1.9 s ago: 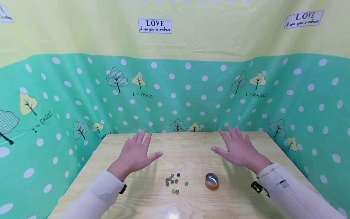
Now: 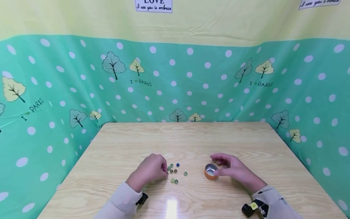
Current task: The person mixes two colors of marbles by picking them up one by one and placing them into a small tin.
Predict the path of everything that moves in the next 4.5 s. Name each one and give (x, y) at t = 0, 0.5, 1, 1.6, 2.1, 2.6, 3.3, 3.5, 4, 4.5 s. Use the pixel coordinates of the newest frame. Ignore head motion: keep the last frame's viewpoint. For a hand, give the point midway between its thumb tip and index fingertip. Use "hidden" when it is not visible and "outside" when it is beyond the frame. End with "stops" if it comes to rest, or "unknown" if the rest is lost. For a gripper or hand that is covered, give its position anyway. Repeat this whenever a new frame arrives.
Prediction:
dark gray-green marble: (167, 175) (168, 174) (168, 174) (175, 169) (187, 166) (196, 164) (206, 164) (208, 165) stops
left hand: (163, 177) (164, 178) (165, 177) (170, 172) (183, 170) (195, 167) (205, 167) (207, 167) (208, 168) (208, 170)
right hand: (212, 166) (211, 171) stops

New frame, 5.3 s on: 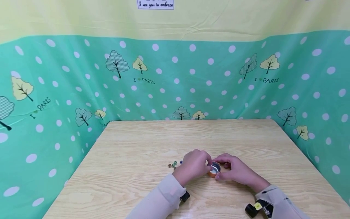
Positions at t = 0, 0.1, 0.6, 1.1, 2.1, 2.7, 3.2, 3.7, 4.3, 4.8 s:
blue marble: (181, 162) (181, 162) hidden hidden hidden (181, 163) (182, 163) (185, 160) (191, 160) (195, 160)
left hand: (211, 169) (211, 169) (203, 167) (192, 161) (182, 162) (180, 166) (180, 166) (183, 163) (189, 162) (194, 163)

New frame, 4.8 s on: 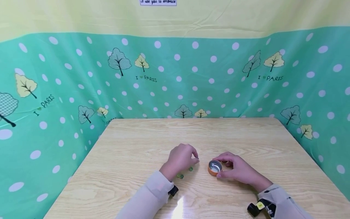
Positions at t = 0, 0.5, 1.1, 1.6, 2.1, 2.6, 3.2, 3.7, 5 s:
blue marble: (197, 159) (202, 159) (205, 160) (208, 162) (210, 164) (211, 166) (210, 167) (216, 171) (216, 171)
left hand: (196, 161) (201, 162) (205, 163) (207, 165) (210, 167) (210, 170) (210, 170) (211, 170) (177, 159)

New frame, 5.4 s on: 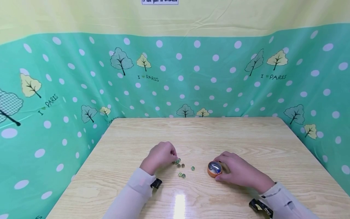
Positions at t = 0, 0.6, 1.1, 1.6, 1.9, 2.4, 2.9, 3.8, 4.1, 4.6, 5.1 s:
reddish-brown marble: (173, 162) (173, 162) (174, 163) (174, 162) (175, 158) (179, 156) (187, 157) (201, 158) (205, 159) (208, 164) (210, 165)
left hand: (175, 161) (170, 166) (170, 167) (171, 166) (171, 161) (176, 159) (184, 160) (199, 161) (203, 163) (206, 166) (209, 167)

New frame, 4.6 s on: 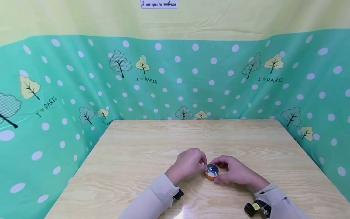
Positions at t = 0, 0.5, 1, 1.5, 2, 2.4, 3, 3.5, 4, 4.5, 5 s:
reddish-brown marble: (206, 165) (209, 167) (209, 167) (209, 167) (212, 174) stops
left hand: (204, 168) (207, 168) (208, 169) (208, 169) (208, 169) (205, 167) (197, 160) (192, 158) (184, 159) (179, 160) (179, 164)

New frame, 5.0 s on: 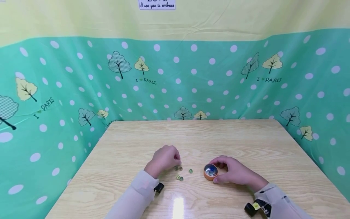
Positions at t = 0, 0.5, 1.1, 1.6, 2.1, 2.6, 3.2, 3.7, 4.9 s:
green glass marble: hidden hidden (178, 162) (178, 162) (178, 161) (181, 160) (185, 160) (189, 160) (199, 162)
left hand: (178, 164) (177, 166) (175, 167) (174, 167) (175, 165) (179, 164) (183, 163) (187, 163) (198, 165)

